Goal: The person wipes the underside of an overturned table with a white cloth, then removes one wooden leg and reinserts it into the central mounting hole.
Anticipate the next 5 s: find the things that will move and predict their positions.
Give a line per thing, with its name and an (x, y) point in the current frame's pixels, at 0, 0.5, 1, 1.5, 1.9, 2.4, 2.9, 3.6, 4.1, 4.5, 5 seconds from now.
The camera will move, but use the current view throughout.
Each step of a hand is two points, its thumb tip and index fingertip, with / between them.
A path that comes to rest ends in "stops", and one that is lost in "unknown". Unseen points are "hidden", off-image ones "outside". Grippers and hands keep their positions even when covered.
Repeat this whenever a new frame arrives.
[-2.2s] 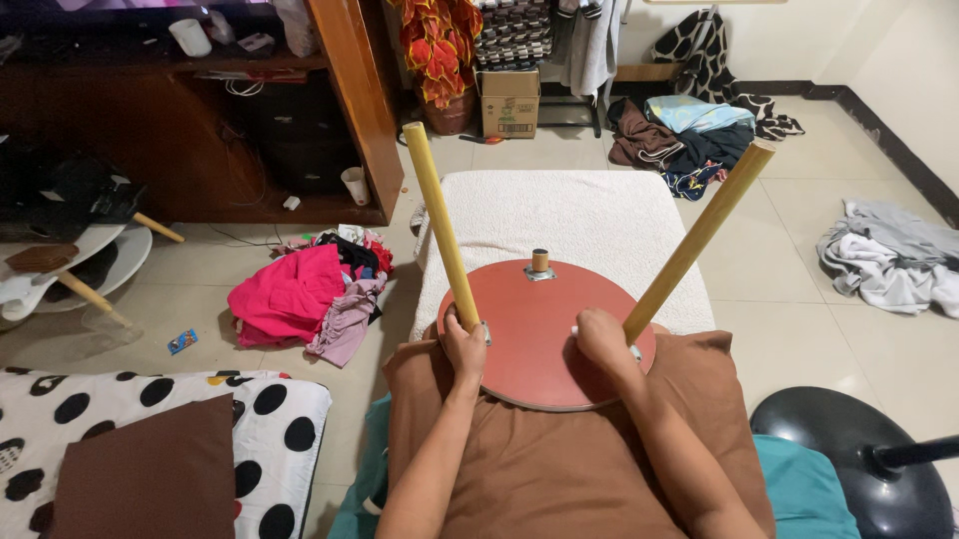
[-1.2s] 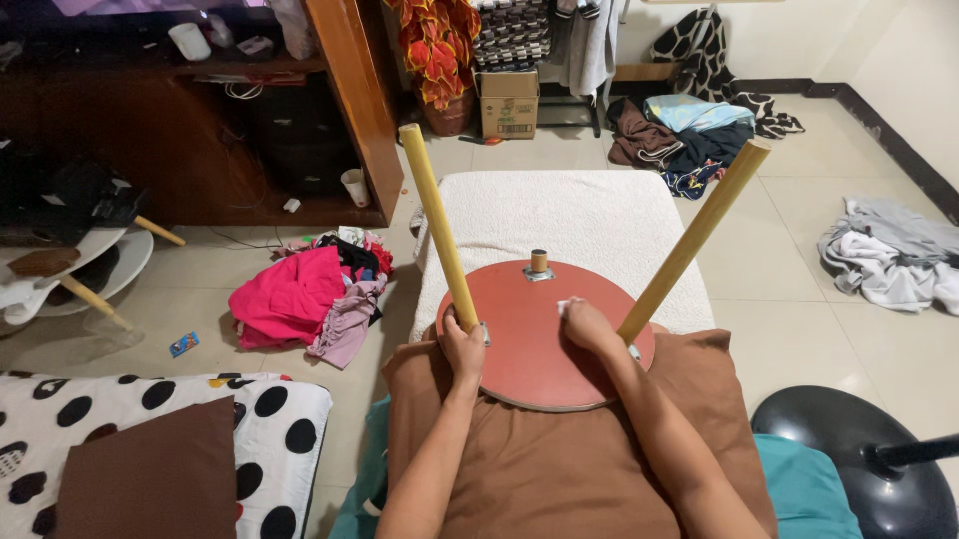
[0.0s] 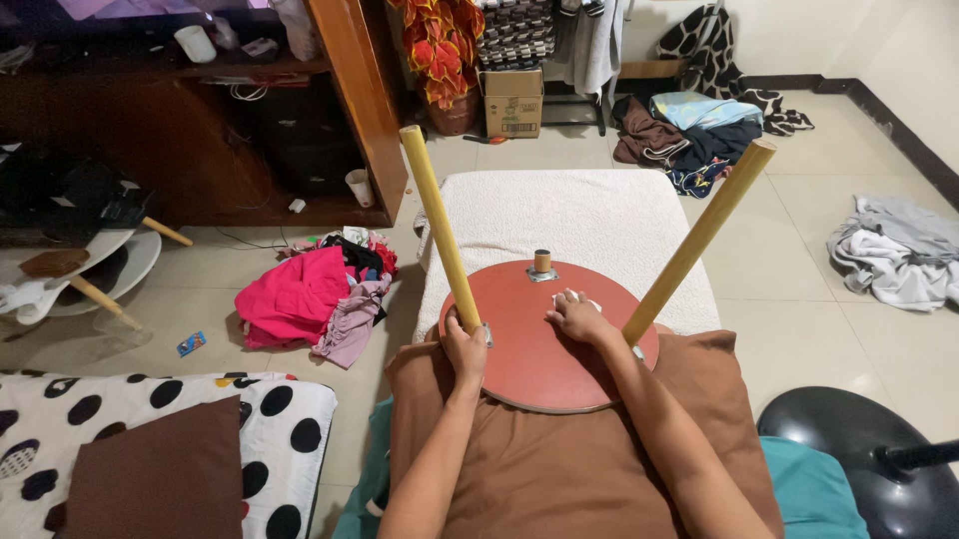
small white cloth: (577, 302) (512, 329) (550, 296) (574, 297) (506, 310) (504, 292) (586, 288) (541, 325) (553, 349) (576, 336) (545, 370)
right hand: (547, 314)/(556, 299) (496, 356)/(490, 332) (525, 303)/(527, 294) (540, 301)/(553, 294) (489, 328)/(485, 312) (491, 303)/(488, 290) (556, 290)/(574, 278) (523, 352)/(519, 330) (540, 375)/(532, 351) (550, 361)/(554, 337) (526, 409)/(520, 372)

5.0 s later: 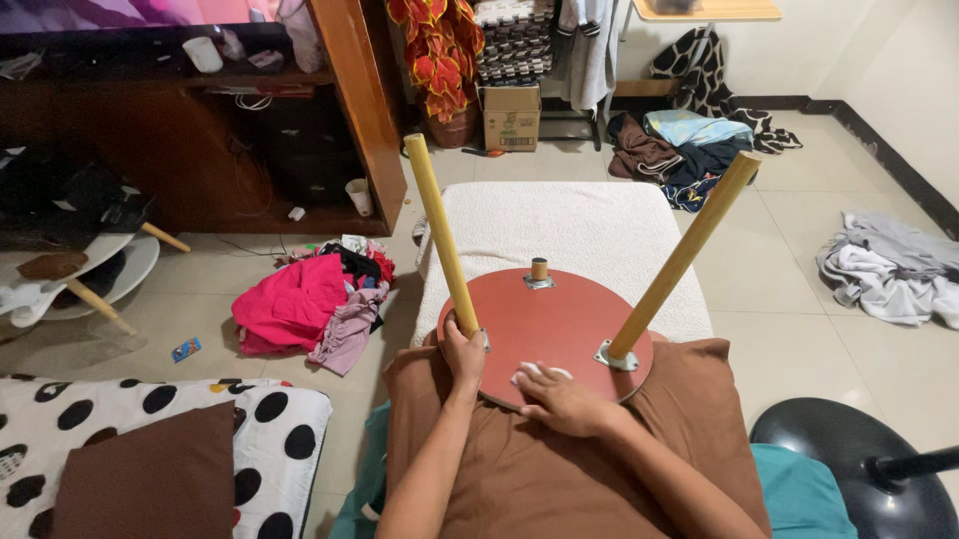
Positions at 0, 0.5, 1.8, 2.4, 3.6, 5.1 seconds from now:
small white cloth: (542, 373) (575, 355) (558, 312) (522, 308) (505, 306) (538, 329)
right hand: (523, 411)/(517, 375) (555, 388)/(558, 361) (529, 326)/(535, 311) (515, 322)/(507, 311) (493, 321)/(485, 308) (519, 351)/(514, 329)

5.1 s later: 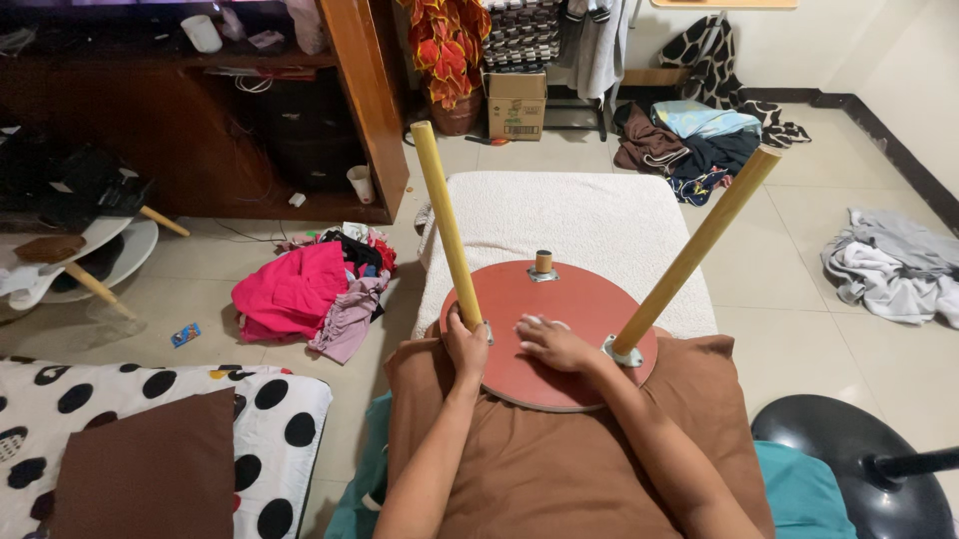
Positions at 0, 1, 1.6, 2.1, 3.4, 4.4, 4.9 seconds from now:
small white cloth: (542, 323) (519, 352) (583, 333) (519, 348) (500, 311) (577, 301) (553, 359)
right hand: (523, 346)/(519, 324) (505, 390)/(494, 358) (556, 357)/(561, 334) (504, 381)/(495, 354) (483, 329)/(473, 314) (548, 306)/(554, 296) (541, 392)/(528, 368)

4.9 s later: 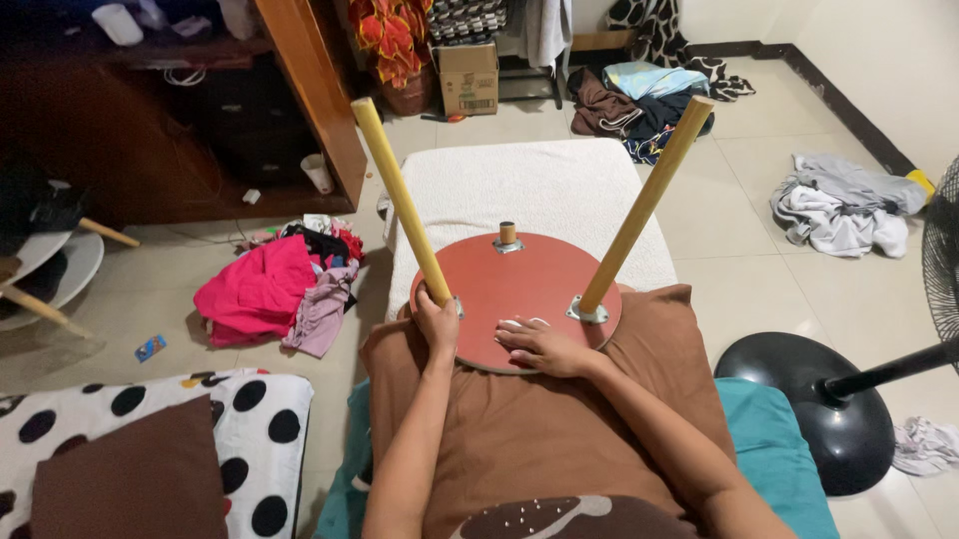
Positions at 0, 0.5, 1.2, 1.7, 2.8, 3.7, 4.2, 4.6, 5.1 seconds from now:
small white cloth: (523, 323) (558, 319) (565, 314) (520, 341) (535, 341) (532, 344) (571, 322) (534, 341) (568, 319)
right hand: (514, 356)/(500, 335) (543, 349)/(536, 329) (551, 338)/(544, 323) (512, 375)/(498, 353) (524, 375)/(511, 348) (522, 382)/(511, 351) (559, 348)/(555, 338) (521, 375)/(512, 349) (553, 345)/(549, 329)

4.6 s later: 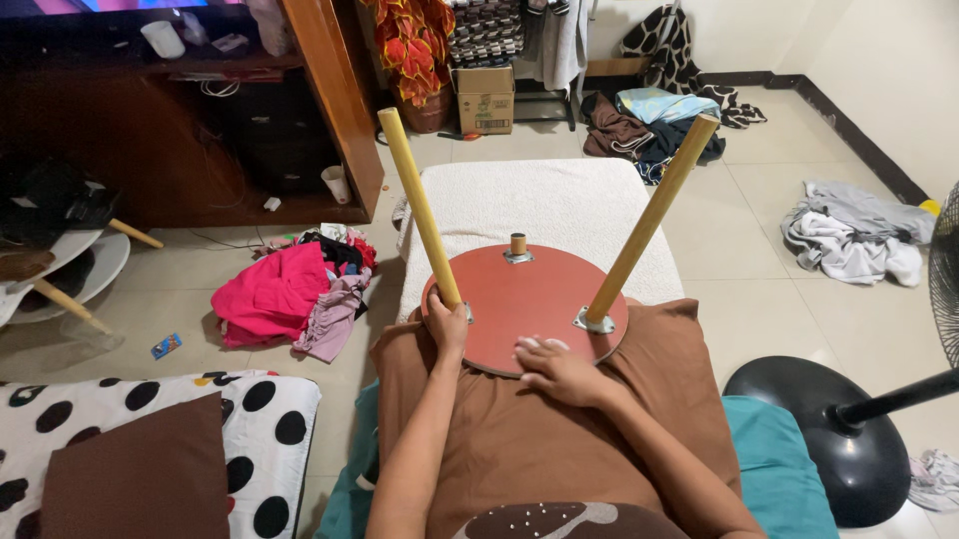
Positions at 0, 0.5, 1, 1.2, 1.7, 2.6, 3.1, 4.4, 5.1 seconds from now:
small white cloth: (541, 346) (575, 326) (539, 345) (548, 343) (574, 330) (575, 325) (533, 347) (536, 299) (509, 315)
right hand: (527, 379)/(519, 353) (560, 351)/(556, 335) (526, 375)/(519, 351) (532, 368)/(523, 350) (552, 356)/(558, 348) (555, 350)/(562, 330) (520, 381)/(512, 353) (513, 320)/(514, 302) (494, 342)/(488, 323)

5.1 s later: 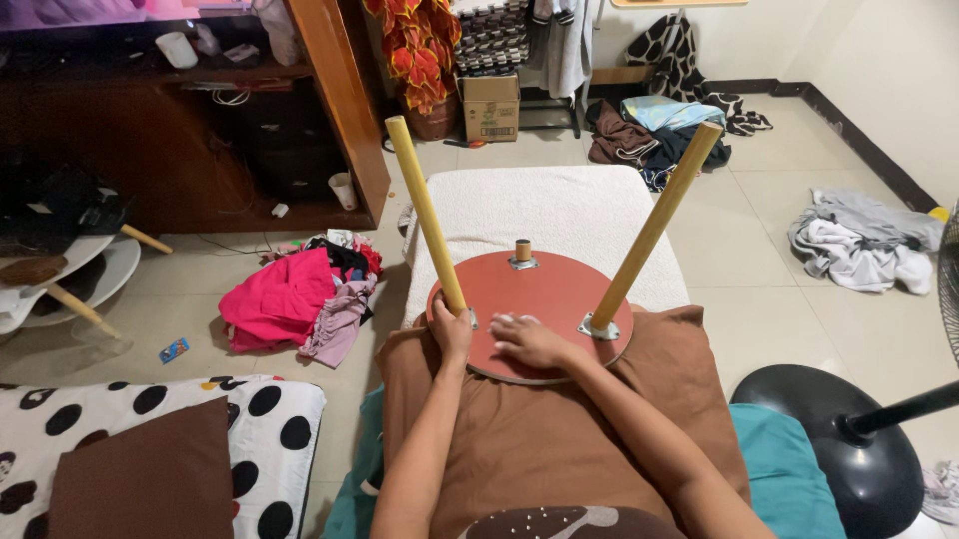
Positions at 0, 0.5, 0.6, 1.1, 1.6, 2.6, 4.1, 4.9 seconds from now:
small white cloth: (514, 320) (530, 306) (537, 299) (520, 316) (521, 340) (536, 355) (572, 330) (567, 326)
right hand: (498, 347)/(492, 328) (512, 323)/(508, 307) (523, 313)/(521, 301) (501, 339)/(496, 323) (510, 372)/(498, 349) (528, 390)/(516, 365) (555, 359)/(557, 344) (558, 350)/(555, 335)

